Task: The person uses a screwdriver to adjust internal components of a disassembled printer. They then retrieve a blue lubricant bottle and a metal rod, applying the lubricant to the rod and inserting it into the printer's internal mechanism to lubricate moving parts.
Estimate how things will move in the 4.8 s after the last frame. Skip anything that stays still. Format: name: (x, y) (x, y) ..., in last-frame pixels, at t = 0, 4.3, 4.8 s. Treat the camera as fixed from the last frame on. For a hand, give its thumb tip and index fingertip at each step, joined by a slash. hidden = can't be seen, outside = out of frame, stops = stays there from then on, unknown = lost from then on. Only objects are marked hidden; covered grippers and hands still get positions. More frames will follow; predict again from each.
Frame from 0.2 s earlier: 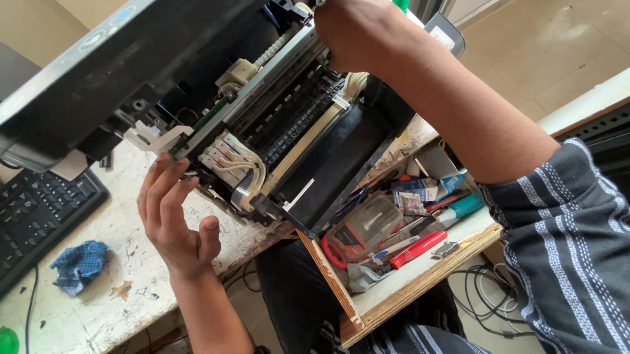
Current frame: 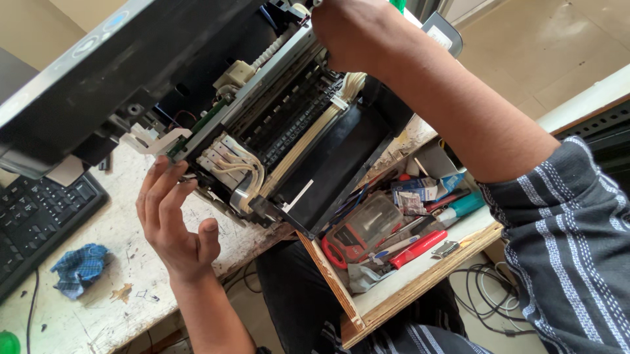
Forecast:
left hand: (209, 217)/(196, 183) (239, 225)/(231, 218) (247, 222)/(221, 210)

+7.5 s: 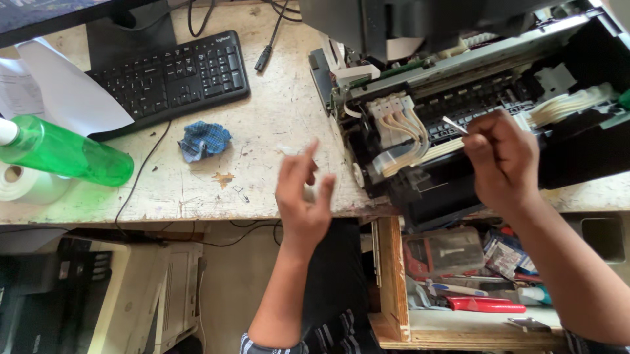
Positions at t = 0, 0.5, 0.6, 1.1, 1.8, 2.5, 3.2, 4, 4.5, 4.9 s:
left hand: (337, 172)/(317, 139) (329, 145)/(322, 115) (330, 144)/(323, 114) (331, 145)/(326, 115) (361, 171)/(314, 120) (370, 183)/(312, 146) (364, 183)/(357, 163) (364, 185)/(361, 168) (366, 186)/(353, 163) (361, 185)/(353, 164)

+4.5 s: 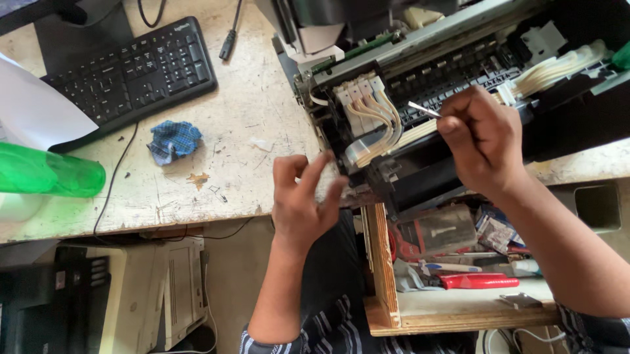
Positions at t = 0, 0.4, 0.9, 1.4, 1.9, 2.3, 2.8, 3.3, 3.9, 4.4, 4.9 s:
thin metal rod: (425, 110) (421, 112) (418, 116) (416, 114) (412, 112) (324, 114) hidden hidden hidden hidden hidden
left hand: (345, 178)/(328, 155) (340, 177)/(329, 156) (346, 178)/(329, 153) (334, 173)/(336, 165) (344, 172)/(329, 151) (345, 172)/(330, 147) (346, 175)/(329, 152) stops
right hand: (445, 114)/(449, 121) (441, 117)/(447, 123) (441, 120)/(445, 122) (434, 119)/(442, 121) (426, 108)/(432, 103) (332, 118)/(346, 108) (345, 99)/(350, 106) (339, 106)/(345, 115) (342, 98)/(349, 109) (342, 109)/(350, 116) (340, 112)/(347, 115)

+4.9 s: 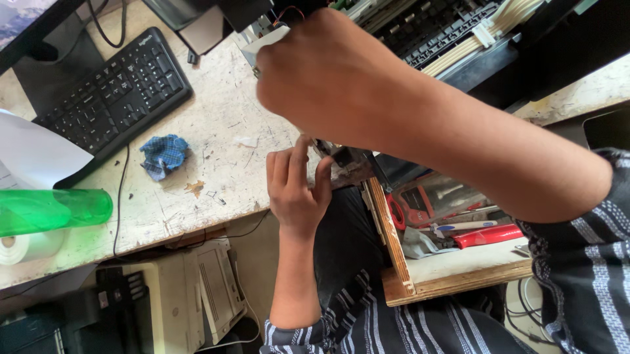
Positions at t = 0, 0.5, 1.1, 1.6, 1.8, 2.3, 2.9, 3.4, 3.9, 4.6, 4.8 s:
thin metal rod: hidden (334, 67) (329, 81) (330, 85) (334, 88) (321, 80) (252, 177) (220, 160) stops
left hand: (331, 153)/(307, 133) (329, 153)/(309, 134) (328, 155)/(313, 139) (327, 155)/(318, 142) (331, 157)/(310, 139) (326, 160)/(309, 142) (233, 251)/(249, 238) (205, 230)/(197, 231) (361, 225)/(363, 229) (425, 212)/(421, 207) (421, 212)/(418, 205)
right hand: (305, 89)/(313, 90) (340, 76)/(345, 57) (352, 92)/(354, 70) (349, 90)/(347, 73) (356, 93)/(350, 77) (342, 91)/(350, 71) (270, 223)/(247, 209) (238, 241)/(212, 233) (622, 141)/outside (585, 162)/(582, 155) (622, 140)/outside

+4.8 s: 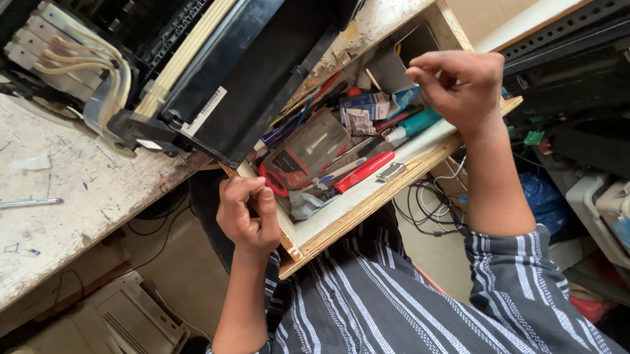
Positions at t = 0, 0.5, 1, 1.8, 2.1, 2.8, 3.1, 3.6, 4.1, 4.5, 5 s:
small blue-capped lubricant bottle: hidden hidden hidden (385, 118) (311, 179) (295, 185) (297, 186) (294, 187) (293, 199) (288, 204) (289, 206)
yellow and blue packet: hidden hidden hidden hidden (341, 148) (422, 87) (456, 62) (434, 63) stops
left hand: (268, 185)/(260, 180) (265, 194)/(262, 183) (228, 241)/(235, 189) (288, 187)/(277, 184) (326, 203)/(302, 160) (317, 196)/(293, 170) (319, 197)/(295, 171) (315, 199)/(290, 173) (311, 209)/(286, 182) (309, 218)/(280, 189) (307, 220)/(281, 190)
right hand: (409, 66)/(414, 63) (399, 121)/(388, 118) (391, 115)/(395, 117) (385, 134)/(377, 110) (337, 183)/(324, 161) (417, 116)/(417, 121) (471, 71)/(469, 53) (382, 148)/(355, 148) (376, 161)/(380, 158) (366, 164)/(369, 161) (363, 163)/(362, 158)

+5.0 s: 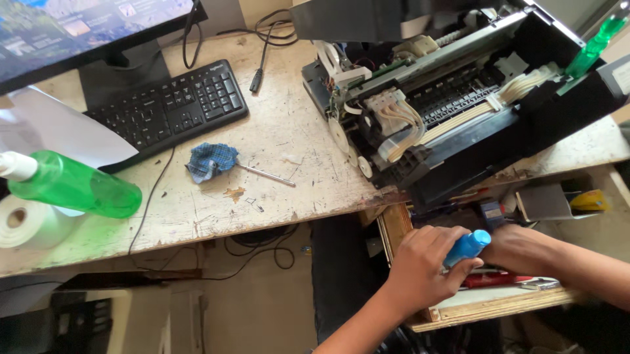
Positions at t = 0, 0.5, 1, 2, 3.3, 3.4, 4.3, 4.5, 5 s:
left hand: (480, 264)/(464, 234) (465, 263)/(449, 234) (466, 266)/(450, 235) (484, 263)/(467, 234) (491, 257)/(468, 227) (481, 263)/(459, 234) (488, 263)/(470, 233) stops
right hand: (490, 260)/(488, 256) (499, 267)/(488, 260) (505, 269)/(494, 262) (524, 269)/(493, 260) (523, 267)/(514, 263) (518, 269)/(518, 268) (514, 264)/(500, 264) (518, 264)/(495, 264) (522, 266)/(498, 258)

